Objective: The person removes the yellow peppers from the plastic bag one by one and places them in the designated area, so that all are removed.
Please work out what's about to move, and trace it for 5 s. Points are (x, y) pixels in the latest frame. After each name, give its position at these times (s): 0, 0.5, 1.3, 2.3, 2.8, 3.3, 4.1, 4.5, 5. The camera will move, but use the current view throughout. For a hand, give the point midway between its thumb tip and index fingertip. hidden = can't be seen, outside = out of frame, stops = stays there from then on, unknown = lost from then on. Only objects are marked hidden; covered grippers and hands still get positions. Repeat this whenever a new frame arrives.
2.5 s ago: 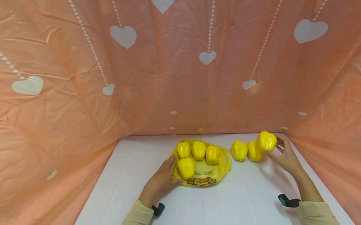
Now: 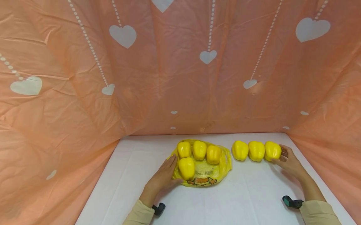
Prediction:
right hand: (275, 152) (275, 152) (273, 149) (255, 146) (243, 149) (233, 152) (220, 153) (217, 153) (213, 152)

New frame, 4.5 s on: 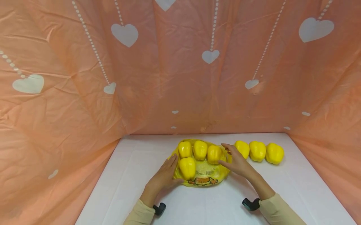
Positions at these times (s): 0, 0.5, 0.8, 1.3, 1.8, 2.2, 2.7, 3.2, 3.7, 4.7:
yellow bell pepper: (214, 154) (214, 154) (214, 154) (214, 154) (214, 154) (215, 153) (217, 151) (223, 152) (229, 156) (239, 166)
right hand: (218, 153) (214, 152) (214, 152) (213, 154) (213, 154) (214, 152) (216, 151) (222, 152) (230, 156) (240, 165)

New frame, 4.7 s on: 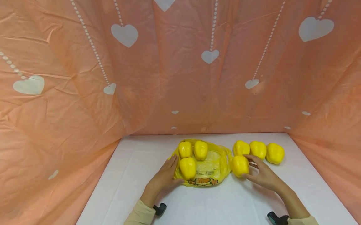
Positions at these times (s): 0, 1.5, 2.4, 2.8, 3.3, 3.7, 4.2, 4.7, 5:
right hand: (240, 165) (244, 167) (240, 159) (234, 158) (223, 160) (215, 161) (205, 163) (198, 165) (195, 166)

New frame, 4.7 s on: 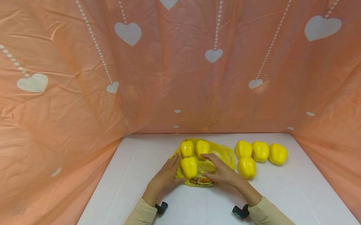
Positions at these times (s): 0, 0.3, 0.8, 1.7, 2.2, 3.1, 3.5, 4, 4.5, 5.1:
yellow bell pepper: (190, 167) (190, 167) (190, 167) (189, 167) (190, 167) (195, 165) (199, 163) (203, 161) (209, 158) (219, 155)
right hand: (200, 165) (197, 165) (194, 166) (190, 167) (190, 167) (196, 166) (199, 163) (204, 161) (210, 158) (219, 155)

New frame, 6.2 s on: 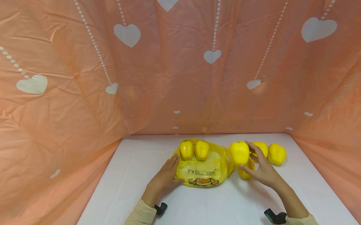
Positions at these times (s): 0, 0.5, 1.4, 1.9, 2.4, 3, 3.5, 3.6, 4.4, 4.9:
yellow bell pepper: (240, 153) (248, 155) (262, 161) (265, 164) (265, 167) stops
right hand: (240, 154) (249, 155) (263, 160) (265, 164) (265, 167) (265, 169) (265, 169) (265, 169) (259, 156) (245, 151)

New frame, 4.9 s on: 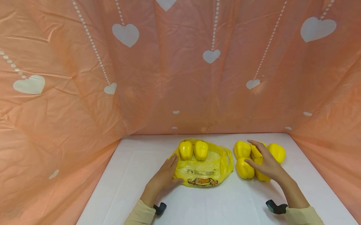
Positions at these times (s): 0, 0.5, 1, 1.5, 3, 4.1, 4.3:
right hand: (244, 151) (229, 150) (216, 150) (207, 150) (200, 150) stops

